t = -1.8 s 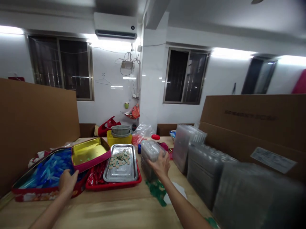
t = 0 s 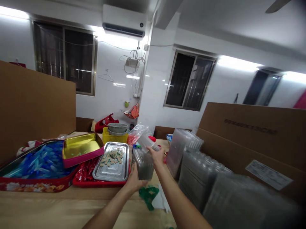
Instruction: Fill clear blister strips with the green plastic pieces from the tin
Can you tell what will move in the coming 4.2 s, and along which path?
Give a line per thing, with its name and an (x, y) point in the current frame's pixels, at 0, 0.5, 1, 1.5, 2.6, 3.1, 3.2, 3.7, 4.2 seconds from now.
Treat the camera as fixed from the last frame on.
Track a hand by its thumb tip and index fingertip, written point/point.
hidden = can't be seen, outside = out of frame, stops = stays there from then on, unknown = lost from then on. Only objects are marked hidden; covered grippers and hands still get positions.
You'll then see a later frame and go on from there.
small stack of clear blister strips: (148, 143) (137, 185) hidden hidden hidden hidden hidden hidden hidden
right hand: (149, 146)/(159, 146) (161, 185)/(141, 181) unknown

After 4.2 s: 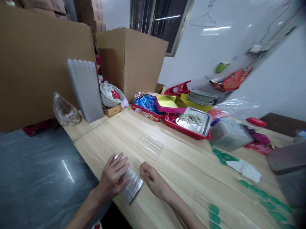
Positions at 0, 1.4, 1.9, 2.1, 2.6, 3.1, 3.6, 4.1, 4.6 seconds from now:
small stack of clear blister strips: (128, 181) hidden (99, 145) (96, 147) (94, 148) (95, 148) (95, 148) (93, 149) (91, 151)
clear blister strip: (131, 174) (131, 124) (121, 121) stops
clear blister strip: hidden hidden hidden hidden (93, 141) (110, 129) (109, 127) stops
clear blister strip: hidden hidden hidden hidden hidden hidden (95, 142) (101, 139) (100, 135)
right hand: (140, 171)/(143, 178) (138, 123)/(137, 122) (111, 134)/(111, 136) (103, 140)/(104, 143) (101, 142)/(103, 144) (117, 133)/(117, 134) (102, 142)/(105, 144) (109, 137)/(112, 140) (101, 144)/(103, 146)

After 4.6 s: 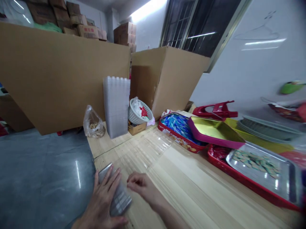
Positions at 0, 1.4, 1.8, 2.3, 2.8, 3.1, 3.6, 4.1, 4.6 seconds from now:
small stack of clear blister strips: (114, 191) outside outside outside outside outside outside outside outside
clear blister strip: hidden outside (222, 221) (227, 216) stops
left hand: (125, 219)/(122, 176) outside outside outside outside outside outside outside outside
right hand: (128, 183)/(129, 187) outside (220, 218)/(218, 220) outside outside outside outside outside outside

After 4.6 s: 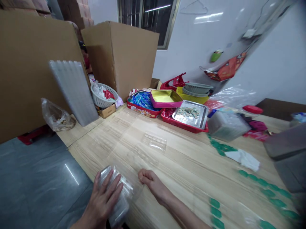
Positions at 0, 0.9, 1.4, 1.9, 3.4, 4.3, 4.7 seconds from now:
small stack of clear blister strips: (114, 196) (111, 180) hidden hidden (159, 180) (159, 187) (157, 187)
clear blister strip: (154, 142) (155, 141) (148, 128) (146, 123) stops
clear blister strip: (143, 159) (143, 155) (140, 138) (137, 133) hidden hidden hidden
clear blister strip: (125, 178) (133, 164) (133, 149) (129, 146) hidden hidden hidden
clear blister strip: hidden hidden hidden hidden hidden (162, 173) (169, 156)
left hand: (122, 216)/(123, 185) (116, 186)/(123, 179) unknown
right hand: (140, 177)/(142, 181) (142, 175)/(146, 147) (140, 148)/(143, 130) (132, 139)/(136, 129) (176, 158)/(177, 160) (175, 176)/(178, 180) (174, 175)/(175, 177)

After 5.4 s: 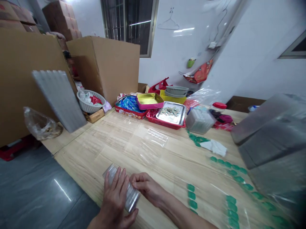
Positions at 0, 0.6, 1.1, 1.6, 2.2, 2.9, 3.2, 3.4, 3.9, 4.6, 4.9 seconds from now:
small stack of clear blister strips: (122, 188) (119, 190) (115, 183) (117, 181) (145, 191) (170, 184) (171, 184) (170, 186) (170, 184) stops
clear blister strip: (156, 137) (156, 137) (156, 137) (150, 128) stops
clear blister strip: (149, 151) (149, 151) (149, 147) (145, 141) stops
clear blister strip: (125, 184) (140, 165) (140, 153) stops
left hand: (132, 203)/(130, 177) (130, 203)/(128, 178) (119, 182)/(128, 177) (120, 181)/(128, 177) (159, 211)/(154, 182) (197, 210)/(181, 176) (195, 208)/(181, 176) (188, 206)/(178, 177) (188, 205)/(179, 178) (192, 204)/(179, 176) (191, 202)/(180, 176)
right hand: (133, 186)/(135, 187) (145, 167)/(145, 161) (147, 162)/(153, 141) (144, 149)/(144, 132) (159, 196)/(160, 196) (188, 185)/(188, 188) (187, 184)/(188, 186) (185, 184)/(189, 186) (195, 190)/(192, 190) (189, 182)/(189, 186) (188, 181)/(190, 186)

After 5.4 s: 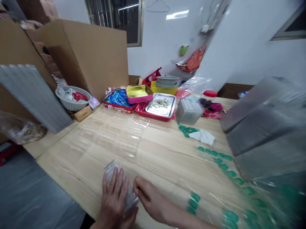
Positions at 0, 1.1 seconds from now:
small stack of clear blister strips: (121, 188) (112, 193)
clear blister strip: (123, 184) (129, 170)
left hand: (134, 201)/(130, 177) (124, 212)/(121, 188)
right hand: (134, 190)/(138, 195) (140, 179)/(144, 187)

